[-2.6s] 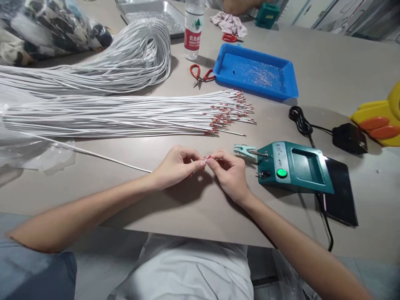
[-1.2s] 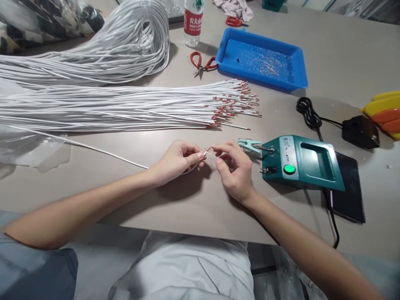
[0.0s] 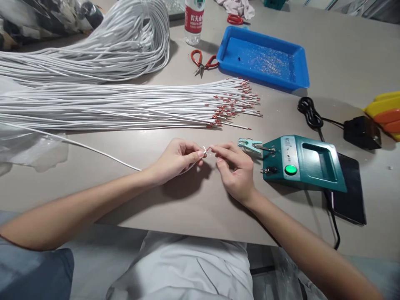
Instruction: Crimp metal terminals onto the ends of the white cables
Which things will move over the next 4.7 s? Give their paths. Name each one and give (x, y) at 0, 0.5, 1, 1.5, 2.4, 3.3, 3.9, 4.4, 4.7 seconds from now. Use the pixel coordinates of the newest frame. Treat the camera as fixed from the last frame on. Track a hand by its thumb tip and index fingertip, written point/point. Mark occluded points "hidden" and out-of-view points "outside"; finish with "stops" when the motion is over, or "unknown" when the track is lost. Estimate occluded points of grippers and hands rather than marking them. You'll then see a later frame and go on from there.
white cable with red tip: (115, 159) (117, 161) (116, 161) (112, 159) (109, 159) (108, 157) (96, 171) (102, 167) (103, 165)
left hand: (209, 152)/(205, 161) (212, 156)/(207, 164) (211, 155)/(207, 162) (209, 160)/(208, 166) (207, 157)/(206, 160) (210, 163)/(205, 172) (208, 157)/(200, 167) (212, 164)/(202, 172) (202, 160)/(202, 164)
right hand: (219, 157)/(207, 149) (214, 151)/(210, 152) (215, 153)/(212, 156) (212, 157)/(211, 162) (214, 159)/(209, 159) (211, 157)/(210, 163) (217, 157)/(213, 149) (211, 162)/(203, 161) (206, 162)/(209, 166)

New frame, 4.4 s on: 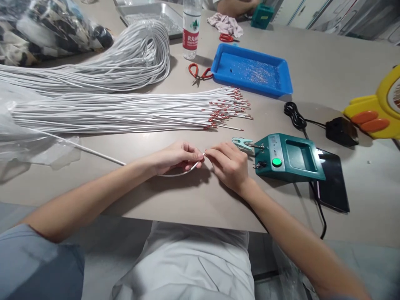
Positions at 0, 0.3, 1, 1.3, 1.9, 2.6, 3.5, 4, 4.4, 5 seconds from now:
white cable with red tip: (116, 161) (115, 160) (96, 158) (93, 158) (92, 157) (101, 159) (99, 160) (95, 163) (116, 167) (132, 184)
green machine with clip and lit button: (289, 158) (289, 158) (292, 159) (285, 161) (280, 156) (266, 157) (261, 158) (270, 155) stops
left hand: (209, 158)/(201, 166) (200, 156)/(200, 160) (207, 154)/(211, 149) (203, 150)/(208, 144) (203, 149)/(205, 144) (204, 154)/(208, 149) (204, 152)/(205, 147) (202, 148)/(205, 146) (198, 163)/(206, 160) (207, 231)/(207, 220)
right hand: (209, 157)/(202, 157) (204, 156)/(207, 161) (246, 148)/(249, 146) (247, 148)/(248, 144) (238, 150)/(242, 152) (222, 152)/(226, 155) (234, 136)/(227, 133) (209, 167)/(199, 169) (204, 169)/(194, 171) (205, 160)/(196, 163)

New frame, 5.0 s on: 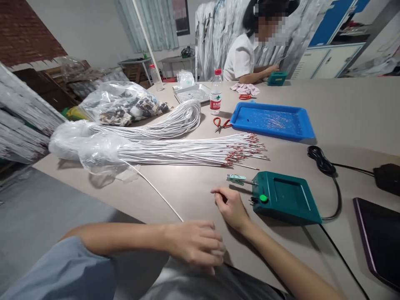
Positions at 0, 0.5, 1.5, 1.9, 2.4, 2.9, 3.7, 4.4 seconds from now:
white cable with red tip: hidden (178, 164) (167, 185) (159, 183) (158, 180) stops
left hand: (213, 262)/(214, 251) (181, 166)/(182, 168) (212, 205)/(214, 210) (209, 186)/(209, 185) (208, 186)/(205, 186) (208, 187)/(205, 194) (208, 185)/(205, 190) (209, 185)/(206, 190)
right hand: (217, 193)/(209, 194) (218, 192)/(210, 194) (216, 193)/(209, 195) (215, 186)/(211, 183) (207, 184)/(205, 185) (209, 185)/(209, 189) (211, 184)/(209, 178) (210, 184)/(207, 180)

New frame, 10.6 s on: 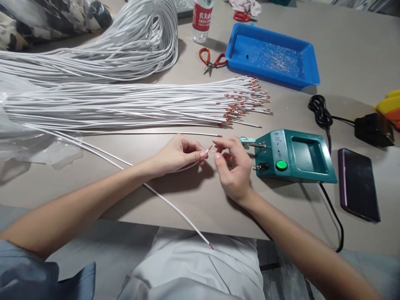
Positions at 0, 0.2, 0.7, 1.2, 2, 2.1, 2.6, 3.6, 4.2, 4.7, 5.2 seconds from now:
white cable with red tip: (123, 162) (123, 162) (123, 162) (122, 162) (121, 161) (127, 148) (121, 162) (122, 168) (114, 163) stops
green machine with clip and lit button: (294, 157) (294, 157) (294, 157) (294, 157) (294, 157) (294, 157) (294, 157) (294, 157) (300, 159) (296, 159) (282, 159)
left hand: (214, 157)/(203, 164) (215, 158)/(202, 164) (212, 155)/(202, 162) (214, 156)/(206, 164) (205, 168)/(206, 171) (207, 173)/(205, 177) (210, 158)/(205, 167) (203, 161)/(207, 163) (208, 157)/(211, 146) (208, 160)/(214, 148) (209, 164)/(214, 152)
right hand: (216, 153)/(211, 142) (217, 152)/(209, 145) (220, 151)/(214, 150) (211, 152)/(211, 155) (208, 167)/(211, 175) (208, 176)/(211, 185) (215, 160)/(208, 151) (209, 159)/(211, 166) (243, 148)/(247, 142) (245, 148)/(250, 143) (233, 155)/(237, 155)

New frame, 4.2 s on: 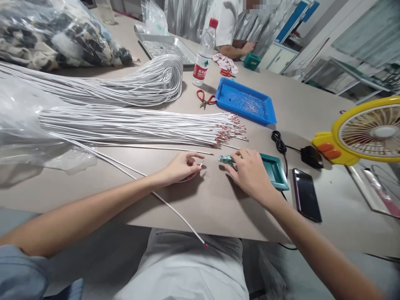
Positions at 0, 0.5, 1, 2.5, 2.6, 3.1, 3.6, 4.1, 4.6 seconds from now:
white cable with red tip: (130, 168) (130, 169) (132, 170) (152, 173) (157, 177) (162, 173) (155, 166) (161, 171) (161, 171)
white cable with red tip: (144, 148) (144, 148) (144, 148) (144, 148) (144, 148) (144, 148) (143, 151) (146, 182) (139, 178)
green machine with clip and lit button: (266, 172) (264, 173) (255, 173) stops
left hand: (205, 168)/(206, 160) (205, 170)/(208, 162) (206, 173)/(208, 164) (208, 194)/(211, 194) (208, 202)/(210, 203) (216, 209)/(210, 203) (187, 147)/(187, 151) (219, 209)/(223, 213) (212, 172)/(208, 174)
right hand: (229, 163)/(232, 159) (231, 163)/(234, 159) (222, 168)/(224, 168) (207, 197)/(204, 202) (206, 199)/(206, 204) (213, 187)/(206, 191) (215, 199)/(205, 200) (214, 184)/(207, 188) (215, 175)/(215, 165)

